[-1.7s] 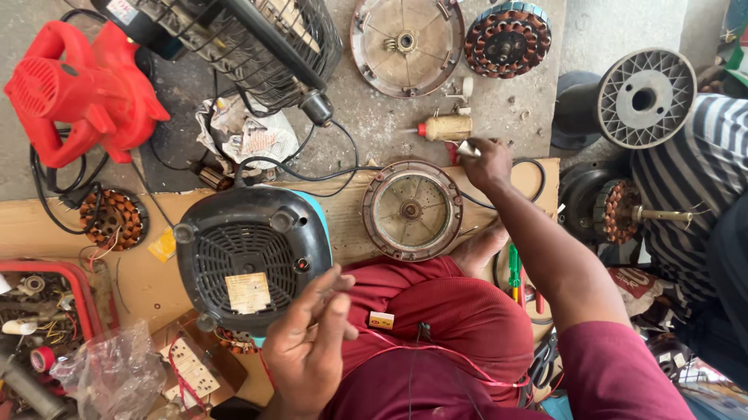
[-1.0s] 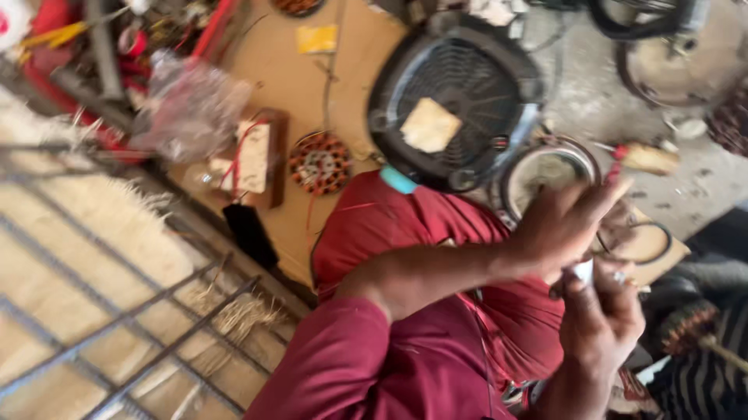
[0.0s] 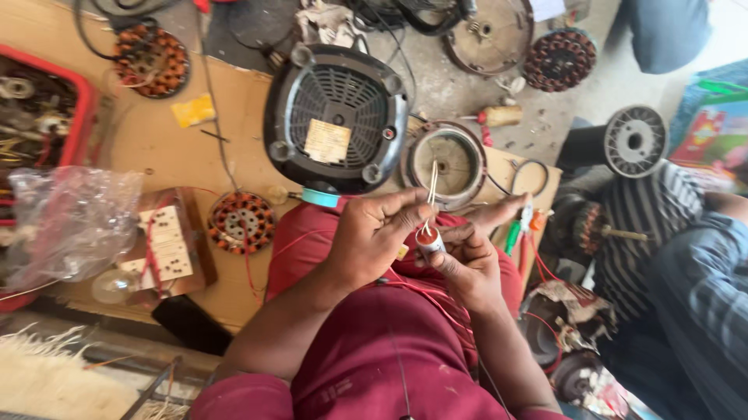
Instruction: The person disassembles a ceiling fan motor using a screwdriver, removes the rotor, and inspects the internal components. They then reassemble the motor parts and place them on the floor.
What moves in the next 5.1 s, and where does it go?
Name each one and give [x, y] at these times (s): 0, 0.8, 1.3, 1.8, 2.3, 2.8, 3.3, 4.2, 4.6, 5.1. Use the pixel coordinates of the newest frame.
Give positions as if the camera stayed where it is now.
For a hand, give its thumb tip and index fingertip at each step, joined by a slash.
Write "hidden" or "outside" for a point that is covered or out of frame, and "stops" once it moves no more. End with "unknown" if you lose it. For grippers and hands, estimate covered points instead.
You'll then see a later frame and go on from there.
small silver cylindrical capacitor: [429, 241] [262, 259] [158, 276] [164, 273] [168, 273] [158, 275] [146, 264] [148, 260] [147, 259] [206, 268]
left hand: [422, 215]/[431, 205] [254, 227]/[261, 223] [144, 230]/[137, 220] [142, 235]/[140, 223] [145, 231]/[145, 223] [141, 228]/[149, 224] [129, 223]/[138, 218] [125, 217]/[130, 217] [130, 216]/[132, 214] [206, 220]/[209, 215]
right hand: [436, 258]/[441, 243] [456, 222]/[450, 215] [509, 211]/[502, 208] [508, 209]/[501, 209] stops

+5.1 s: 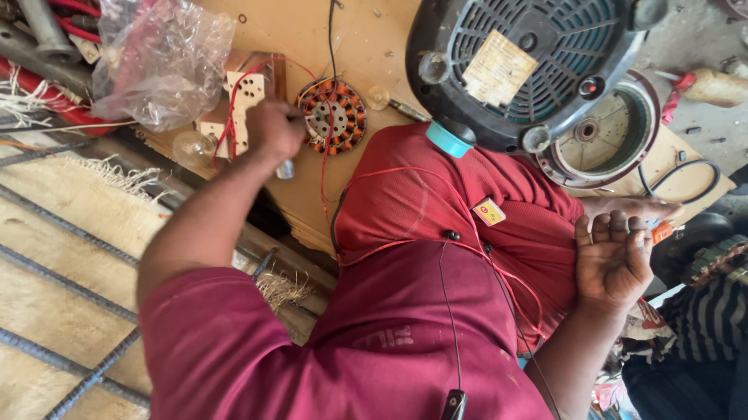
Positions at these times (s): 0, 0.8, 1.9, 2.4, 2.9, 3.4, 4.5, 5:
small silver cylindrical capacitor: [284, 168] [297, 174] [607, 172] [593, 169] stops
black and teal appliance with vented base: [526, 58] [526, 58] [505, 85] [515, 120] [512, 159] [561, 154] [591, 148] [586, 154]
small oil bottle with red cap: [715, 87] [715, 87] [715, 87] [715, 87] [715, 87] [710, 153] stops
left hand: [299, 119]/[303, 114] [336, 142]/[332, 138] [471, 37]/outside [495, 107]/[490, 54] [489, 136]/[469, 87] [534, 157]/[516, 81] [554, 154]/[544, 79] [546, 156]/[542, 84]
right hand: [640, 234]/[634, 229] [611, 247]/[615, 249] [632, 189]/[626, 188] [613, 154]/[585, 134] [619, 210]/[587, 187] [678, 152]/[684, 156] outside outside

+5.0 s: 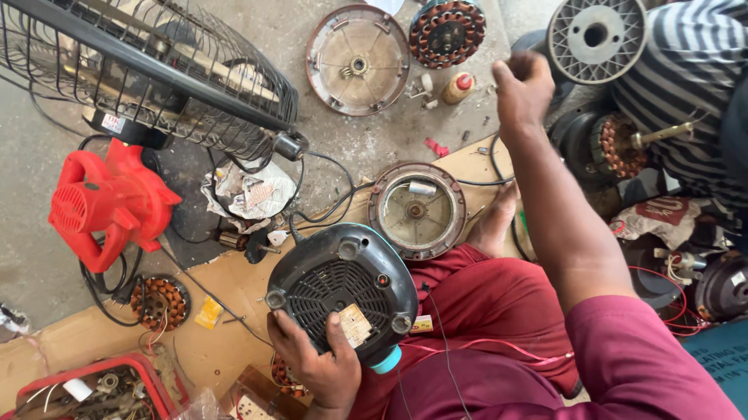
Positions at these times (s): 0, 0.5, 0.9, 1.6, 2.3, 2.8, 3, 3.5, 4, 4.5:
black and teal appliance with vented base: [342, 296] [331, 305] [326, 285] [331, 276] [325, 283] [321, 294] [324, 293] [323, 292] [339, 268] [395, 224]
left hand: [335, 315]/[277, 310] [301, 295]/[282, 285] [350, 313]/[349, 267] [308, 274]/[256, 259] [276, 264]/[268, 245] [270, 303]/[245, 286] [276, 296]/[243, 282] [265, 306]/[237, 295] [233, 375]/[227, 367] [293, 281]/[288, 287]
right hand: [499, 60]/[510, 57] [398, 258]/[401, 242] [398, 289]/[408, 235] [494, 189]/[491, 168] [441, 237]/[436, 223] [395, 344]/[387, 281] [386, 345]/[373, 295] [387, 336]/[374, 312] [401, 311]/[383, 287] [471, 260]/[462, 237]

